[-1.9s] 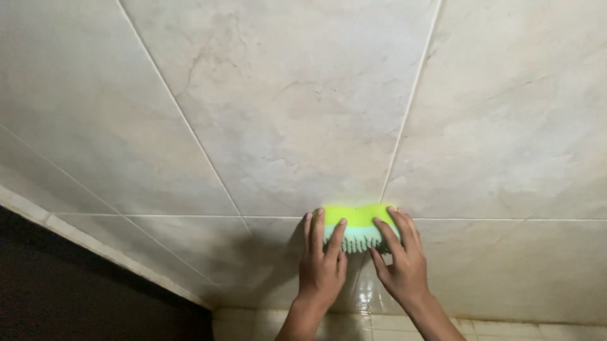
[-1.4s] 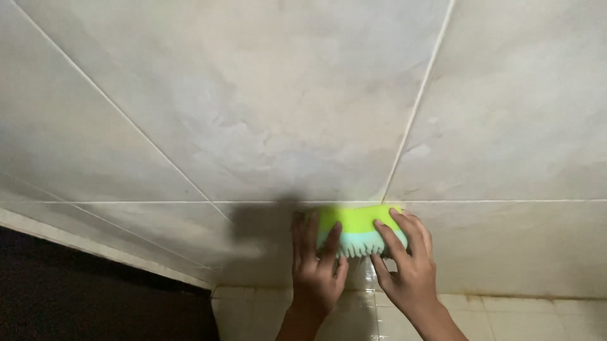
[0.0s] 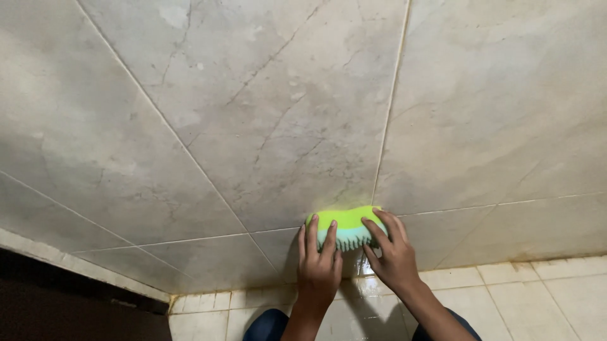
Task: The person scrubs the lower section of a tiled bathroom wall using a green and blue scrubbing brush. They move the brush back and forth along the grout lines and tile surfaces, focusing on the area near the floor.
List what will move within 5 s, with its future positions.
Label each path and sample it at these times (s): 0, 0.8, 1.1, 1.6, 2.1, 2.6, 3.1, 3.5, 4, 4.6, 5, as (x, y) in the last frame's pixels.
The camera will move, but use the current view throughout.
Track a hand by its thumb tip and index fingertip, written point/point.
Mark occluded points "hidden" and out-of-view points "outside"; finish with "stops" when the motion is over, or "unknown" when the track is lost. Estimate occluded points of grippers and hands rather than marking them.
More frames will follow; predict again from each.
green and blue scrubbing sponge: (347, 228) (376, 221) (369, 223) (322, 223) (302, 230) (320, 227) (330, 225) (350, 238) (368, 248) (380, 248) (378, 258)
left hand: (338, 253)/(335, 223) (364, 252)/(366, 217) (349, 251)/(352, 216) (303, 251)/(299, 218) (286, 257)/(280, 229) (306, 255)/(299, 222) (316, 256)/(313, 221) (325, 267)/(330, 235) (346, 275)/(341, 243) (359, 272)/(353, 249) (357, 280)/(352, 262)
right hand: (366, 246)/(364, 219) (395, 239)/(399, 210) (386, 241)/(392, 211) (342, 242)/(339, 212) (328, 245)/(316, 218) (343, 241)/(333, 217) (350, 245)/(343, 217) (366, 260)/(367, 232) (390, 269)/(390, 248) (411, 265)/(404, 250) (390, 275)/(397, 253)

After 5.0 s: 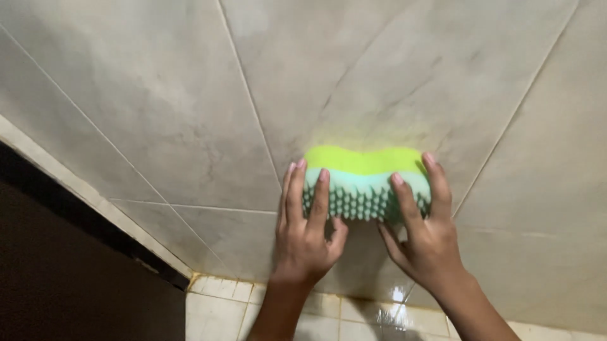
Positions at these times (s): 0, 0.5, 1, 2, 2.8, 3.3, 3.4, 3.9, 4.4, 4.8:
green and blue scrubbing sponge: (365, 184) (369, 202) (367, 204) (356, 214) (362, 212) (365, 208) (364, 208) (360, 205) (339, 214) (333, 216)
left hand: (333, 216)/(324, 171) (347, 238)/(332, 197) (336, 233)/(332, 201) (354, 248)/(333, 216) (344, 229)/(329, 200) (356, 230)/(332, 195) (355, 231)/(331, 195) (361, 228)/(344, 190) (331, 227)/(312, 194) (321, 232)/(308, 205)
right hand: (382, 222)/(394, 175) (379, 232)/(395, 189) (388, 226)/(394, 197) (381, 222)/(388, 194) (380, 221)/(383, 199) (388, 215)/(390, 186) (384, 213)/(388, 186) (392, 217)/(385, 196) (362, 227)/(352, 205) (346, 232)/(337, 215)

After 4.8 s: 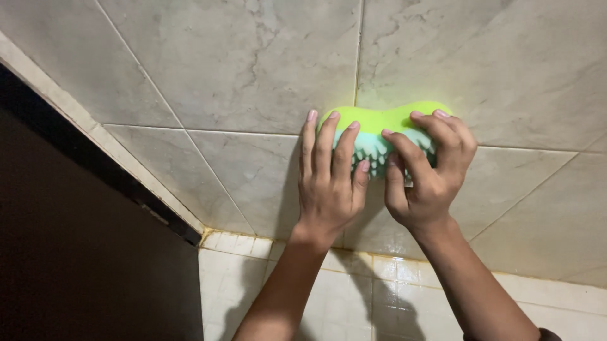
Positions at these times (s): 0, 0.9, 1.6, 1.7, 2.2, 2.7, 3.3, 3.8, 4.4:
green and blue scrubbing sponge: (381, 138) (367, 162) (360, 192) (360, 193) (356, 193) (381, 162) (376, 139) (370, 143) (364, 164)
left hand: (365, 159)/(354, 124) (354, 192)/(340, 147) (345, 222)/(344, 184) (343, 221)/(345, 185) (338, 216)/(346, 186) (354, 190)/(365, 156) (364, 168)/(353, 127) (364, 173)/(359, 134) (354, 190)/(354, 162)
right hand: (394, 158)/(387, 137) (373, 186)/(365, 156) (370, 220)/(360, 194) (369, 219)/(359, 194) (371, 213)/(361, 193) (403, 187)/(398, 157) (391, 164)/(387, 132) (388, 169)/(386, 136) (384, 185)/(378, 162)

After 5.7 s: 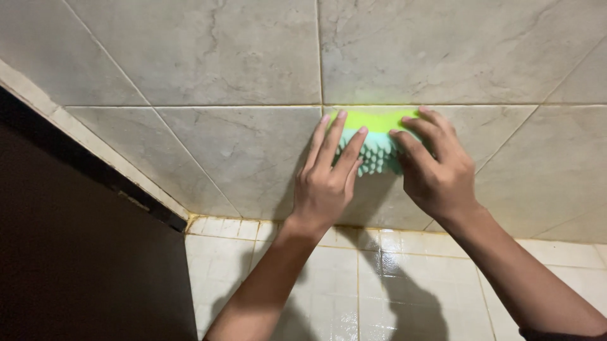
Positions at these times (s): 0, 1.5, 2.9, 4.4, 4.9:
green and blue scrubbing sponge: (377, 138) (378, 168) (399, 139) (341, 164) (327, 193)
left hand: (360, 160)/(366, 129) (360, 191)/(369, 163) (377, 156)/(388, 133) (327, 190)/(328, 160) (315, 216)/(317, 190)
right hand: (403, 149)/(396, 132) (398, 182)/(391, 164) (416, 163)/(414, 136) (349, 182)/(341, 162) (341, 207)/(329, 193)

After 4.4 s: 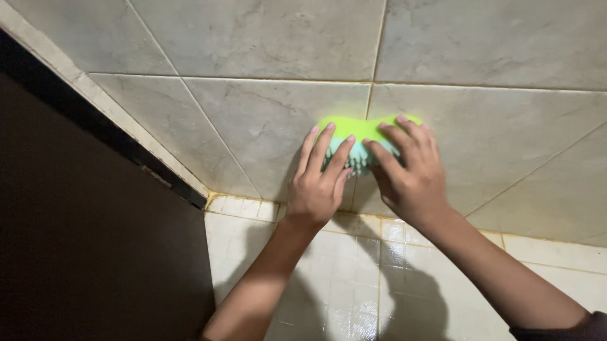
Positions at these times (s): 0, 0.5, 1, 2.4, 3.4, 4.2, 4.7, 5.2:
green and blue scrubbing sponge: (366, 144) (347, 174) (340, 187) (394, 117) (371, 145) (362, 184) (377, 147) (382, 134)
left hand: (349, 170)/(354, 139) (332, 197)/(337, 171) (330, 203)/(336, 183) (368, 140)/(384, 109) (346, 165)/(362, 143) (332, 197)/(355, 180) (341, 165)/(366, 142) (354, 155)/(372, 128)
right hand: (373, 163)/(368, 142) (360, 190)/(349, 174) (359, 200)/(352, 185) (416, 139)/(410, 114) (388, 162)/(381, 145) (378, 197)/(373, 183) (397, 158)/(398, 145) (398, 164)/(394, 135)

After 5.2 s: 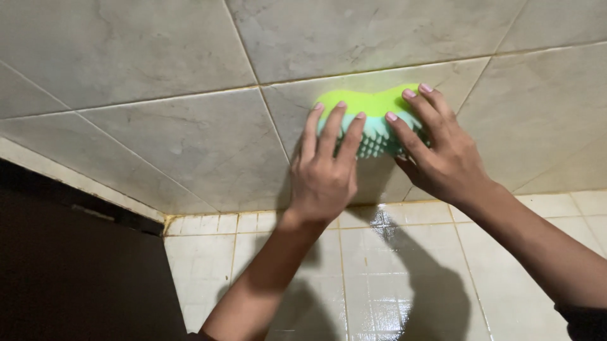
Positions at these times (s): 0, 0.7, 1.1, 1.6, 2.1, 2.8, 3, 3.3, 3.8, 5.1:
green and blue scrubbing sponge: (374, 120) (316, 118) (305, 145) (306, 176) (309, 160) (345, 125) (359, 118) (376, 110) (365, 140) (353, 160)
left hand: (348, 148)/(362, 116) (296, 147)/(296, 110) (290, 173)/(288, 143) (298, 208)/(290, 176) (292, 184)/(291, 157) (313, 154)/(326, 120) (323, 148)/(344, 112) (351, 146)/(364, 106) (348, 171)/(358, 140) (330, 178)/(346, 158)
right hand: (396, 148)/(387, 119) (350, 139)/(325, 111) (331, 167)/(307, 146) (326, 191)/(303, 176) (333, 172)/(313, 160) (376, 147)/(361, 122) (390, 144)/(379, 113) (407, 136)/(400, 104) (390, 161)/(382, 139) (379, 173)/(370, 156)

